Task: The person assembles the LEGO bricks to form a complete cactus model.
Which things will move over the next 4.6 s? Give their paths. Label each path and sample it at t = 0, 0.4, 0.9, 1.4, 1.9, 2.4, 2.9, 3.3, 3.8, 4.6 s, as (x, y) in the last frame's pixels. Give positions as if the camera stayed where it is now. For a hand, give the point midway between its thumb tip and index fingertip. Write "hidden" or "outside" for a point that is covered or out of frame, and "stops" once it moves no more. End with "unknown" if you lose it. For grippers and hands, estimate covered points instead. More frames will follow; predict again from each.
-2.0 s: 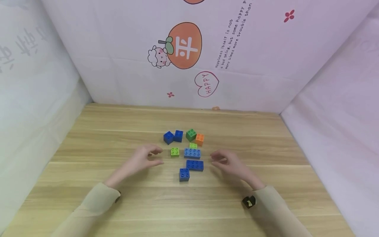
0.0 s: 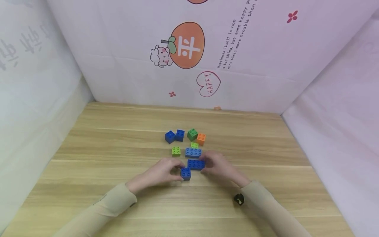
long dark blue brick: (196, 165) (197, 165) (199, 163) (200, 161) (198, 162) (193, 167) (191, 169) stops
right hand: (204, 166) (204, 166) (207, 164) (208, 162) (206, 164) (202, 168) (199, 169) (198, 170) (197, 170) (194, 170)

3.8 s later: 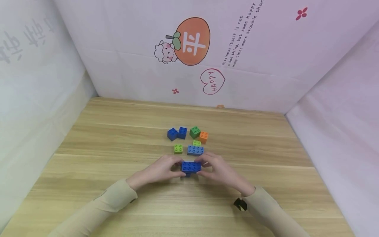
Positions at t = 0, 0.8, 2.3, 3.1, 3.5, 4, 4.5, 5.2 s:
left hand: (189, 171) (188, 171) (187, 172) (186, 172) (186, 172) (186, 172) (186, 172) (178, 152)

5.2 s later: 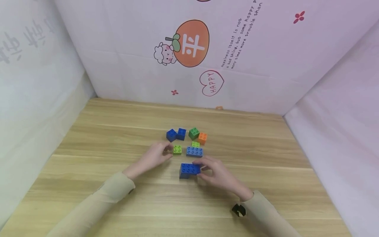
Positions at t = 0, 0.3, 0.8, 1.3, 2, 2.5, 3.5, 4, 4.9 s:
square lime green brick: (178, 150) (178, 150) (178, 150) (178, 150) (177, 151) (177, 151) (183, 157) (186, 161) (187, 164)
left hand: (177, 153) (177, 150) (178, 149) (180, 151) (179, 151) (179, 152) (184, 158) (187, 162) (189, 165)

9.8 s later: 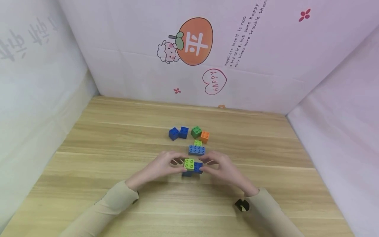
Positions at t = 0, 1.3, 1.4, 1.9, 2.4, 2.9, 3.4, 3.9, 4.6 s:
long light blue brick: (197, 150) (197, 150) (197, 150) (197, 150) (197, 150) (197, 151) (194, 151) (190, 148) (188, 149)
left hand: (192, 165) (194, 151) (195, 151) (196, 150) (196, 151) (196, 151) (193, 151) (188, 148) (185, 148)

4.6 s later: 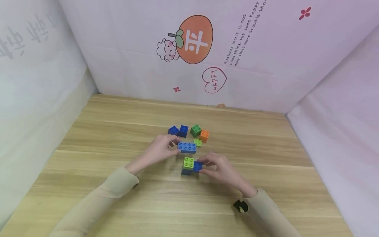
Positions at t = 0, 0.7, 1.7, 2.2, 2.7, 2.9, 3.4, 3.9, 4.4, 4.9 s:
long light blue brick: (187, 147) (184, 149) (183, 155) (183, 157) stops
left hand: (184, 147) (180, 149) (179, 154) (180, 157) stops
right hand: (202, 167) (202, 167) (202, 167) (202, 166) (202, 166) (201, 166) (201, 165) (197, 161) (195, 159) (195, 159)

